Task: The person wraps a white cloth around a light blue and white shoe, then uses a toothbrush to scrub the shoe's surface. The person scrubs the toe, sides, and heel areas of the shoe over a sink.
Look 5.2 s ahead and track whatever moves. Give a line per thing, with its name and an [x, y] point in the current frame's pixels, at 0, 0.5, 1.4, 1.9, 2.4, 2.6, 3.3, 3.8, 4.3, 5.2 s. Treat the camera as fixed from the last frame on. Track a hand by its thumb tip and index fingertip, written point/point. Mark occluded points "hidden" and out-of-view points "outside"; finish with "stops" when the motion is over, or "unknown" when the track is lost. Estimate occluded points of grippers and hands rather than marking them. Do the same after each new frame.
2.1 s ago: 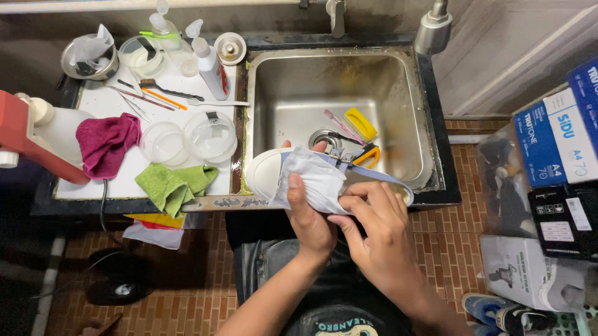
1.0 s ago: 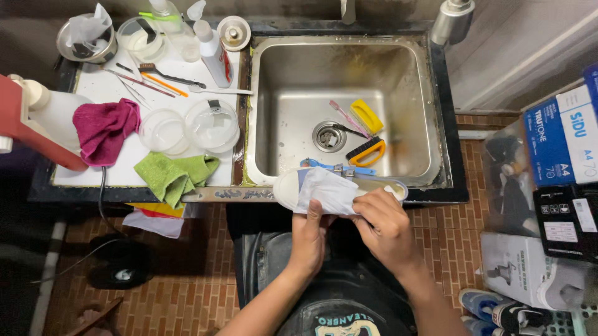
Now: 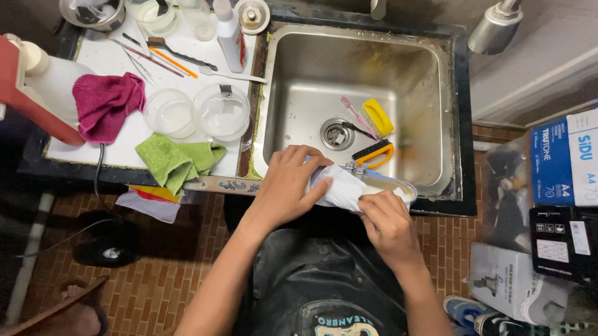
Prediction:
left hand: [329, 189]/[329, 171] [326, 185]/[323, 179] [321, 183]/[319, 163] [316, 183]/[315, 174] [328, 185]/[327, 166] [333, 188]/[332, 182] [339, 213]/[340, 184] [335, 213]/[337, 186] [327, 195]/[327, 174] [332, 185]/[325, 189]
right hand: [361, 214]/[359, 212] [358, 214]/[357, 211] [353, 216]/[356, 213] [351, 216]/[355, 212] [352, 215]/[356, 212] [350, 215]/[356, 212] [356, 211]/[364, 198] [341, 194]/[336, 184] [340, 192]/[337, 179] [338, 188]/[338, 186]

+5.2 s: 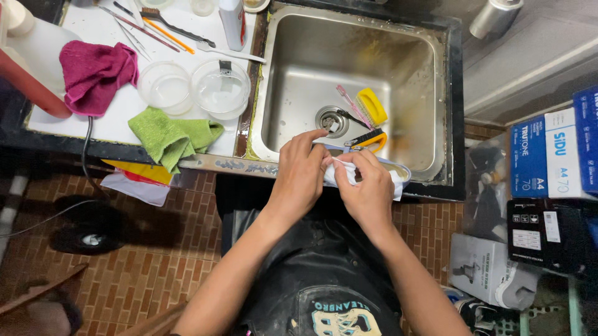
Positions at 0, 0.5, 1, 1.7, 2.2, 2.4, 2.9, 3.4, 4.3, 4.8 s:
left hand: [333, 163]/[325, 168] [330, 164]/[324, 168] [334, 176]/[326, 168] [330, 174]/[326, 169] [327, 164]/[332, 147] [325, 180]/[327, 174] [318, 159]/[319, 145] [329, 168]/[326, 165] [325, 173]/[327, 163] [324, 163]/[328, 155]

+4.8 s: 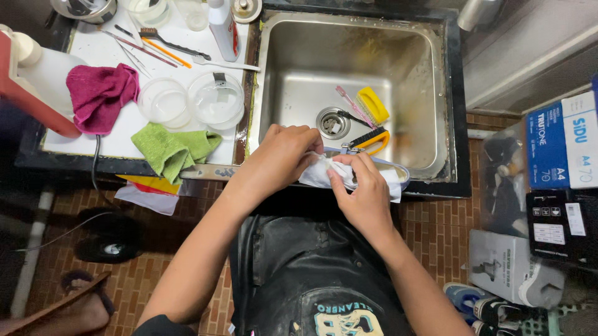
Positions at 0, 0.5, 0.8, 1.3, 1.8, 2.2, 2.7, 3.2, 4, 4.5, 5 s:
light blue and white shoe: [344, 168] [345, 167] [344, 169] [345, 169] [344, 170] [344, 169] [343, 169] [347, 170] [355, 157] [324, 193] [343, 218]
white cloth: [334, 173] [332, 172] [331, 173] [332, 173] [331, 173] [331, 173] [335, 173] [342, 175] [349, 157] [318, 185] [338, 208]
left hand: [315, 167]/[318, 158] [308, 169]/[318, 159] [312, 167]/[318, 163] [316, 166]/[314, 163] [311, 165]/[310, 166] [315, 185]/[311, 172] [314, 185]/[312, 171] [312, 184]/[312, 170] [297, 173]/[296, 140] [297, 179]/[340, 176] [322, 194]/[340, 176]
right hand: [332, 176]/[336, 165] [332, 175]/[336, 165] [331, 176]/[335, 165] [332, 177]/[336, 166] [331, 178]/[335, 166] [340, 166]/[337, 163] [365, 160]/[364, 149] [384, 204]/[387, 193] [375, 208]/[390, 208] [399, 203]/[396, 187] [357, 179]/[365, 177]

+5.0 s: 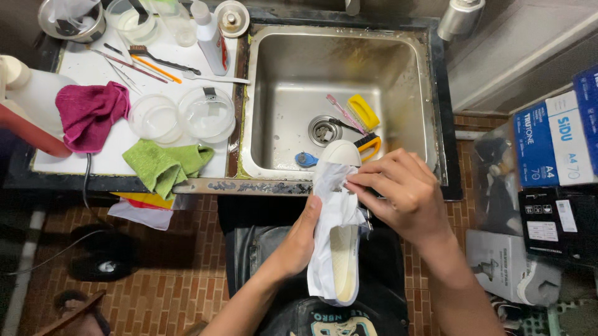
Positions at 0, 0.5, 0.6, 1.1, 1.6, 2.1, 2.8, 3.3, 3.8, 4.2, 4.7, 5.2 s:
light blue and white shoe: [336, 224] [336, 228] [337, 229] [350, 239] [329, 214] [319, 211] [318, 210] [320, 209] [313, 207] [309, 204] [329, 219] [334, 220]
white cloth: [331, 215] [330, 218] [331, 219] [345, 230] [321, 212] [313, 210] [312, 209] [314, 210] [308, 207] [302, 203] [322, 217] [326, 216]
left hand: [315, 202]/[332, 183] [316, 206]/[333, 183] [318, 207]/[333, 182] [334, 218]/[346, 189] [313, 200]/[325, 175] [299, 199]/[305, 171] [300, 202]/[309, 171] [301, 202]/[301, 171] [288, 198]/[292, 169] [281, 191]/[320, 177] [308, 205]/[314, 176] [310, 205]/[320, 177]
right hand: [348, 185]/[355, 184] [351, 189]/[356, 178] [355, 193]/[358, 181] [355, 190]/[363, 194] [346, 229]/[324, 215] [347, 236]/[328, 209] [324, 224]/[326, 204] [324, 218]/[328, 210] [342, 208]/[336, 184] [336, 215]/[325, 205] [338, 180]/[346, 169] [344, 173]/[341, 169]

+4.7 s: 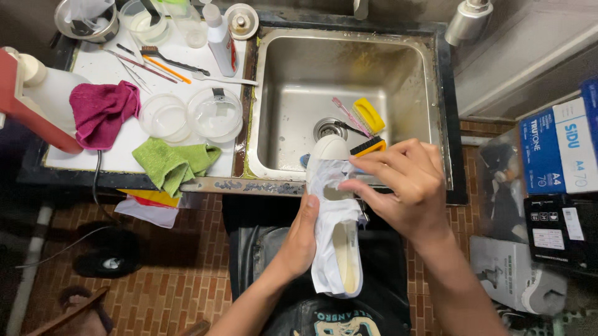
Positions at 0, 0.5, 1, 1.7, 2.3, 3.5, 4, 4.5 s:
light blue and white shoe: [335, 217] [340, 218] [335, 219] [305, 225] [283, 222] [267, 198] [302, 183] [310, 182]
white cloth: [329, 215] [332, 214] [330, 214] [298, 217] [277, 217] [261, 195] [300, 181] [309, 182]
white toothbrush: [224, 78] [224, 78] [224, 78] [224, 78] [215, 77] [208, 92] [325, 125] [345, 115]
left hand: [315, 203]/[321, 174] [317, 203]/[327, 176] [312, 200]/[327, 180] [275, 207]/[315, 198] [256, 210]/[283, 192] [240, 186]/[267, 164] [282, 164]/[293, 140] [292, 163]/[301, 146]
right hand: [345, 179]/[354, 167] [352, 172]/[348, 168] [358, 187]/[355, 170] [358, 141]/[355, 144] [241, 88]/[247, 89] [261, 101]/[247, 95] [366, 153]/[355, 141] [376, 148]/[368, 134]

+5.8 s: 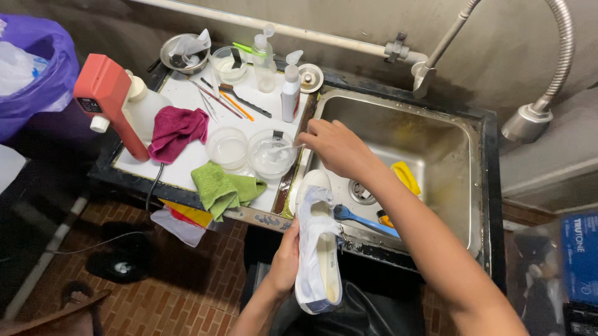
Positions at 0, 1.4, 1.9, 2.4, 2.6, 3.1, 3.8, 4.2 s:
light blue and white shoe: [318, 242] [360, 230] [331, 243] [310, 244] [325, 225] [365, 225] [344, 236] [301, 255]
white cloth: [312, 235] [355, 228] [326, 239] [306, 242] [324, 226] [369, 230] [343, 238] [294, 247]
white toothbrush: [292, 147] [401, 209] [377, 168] [291, 150] [353, 153] [391, 200] [381, 183] [292, 153]
left hand: [297, 228]/[312, 211] [338, 215]/[347, 195] [310, 228]/[320, 206] [283, 233]/[294, 213] [305, 214]/[304, 194] [352, 204]/[358, 173] [325, 221]/[325, 202] [277, 241]/[308, 231]
right hand: [310, 151]/[303, 152] [417, 245]/[415, 230] [404, 198]/[393, 183] [311, 159]/[301, 156] [380, 164]/[367, 160] [426, 210]/[412, 207] [409, 201]/[396, 195] [310, 161]/[309, 163]

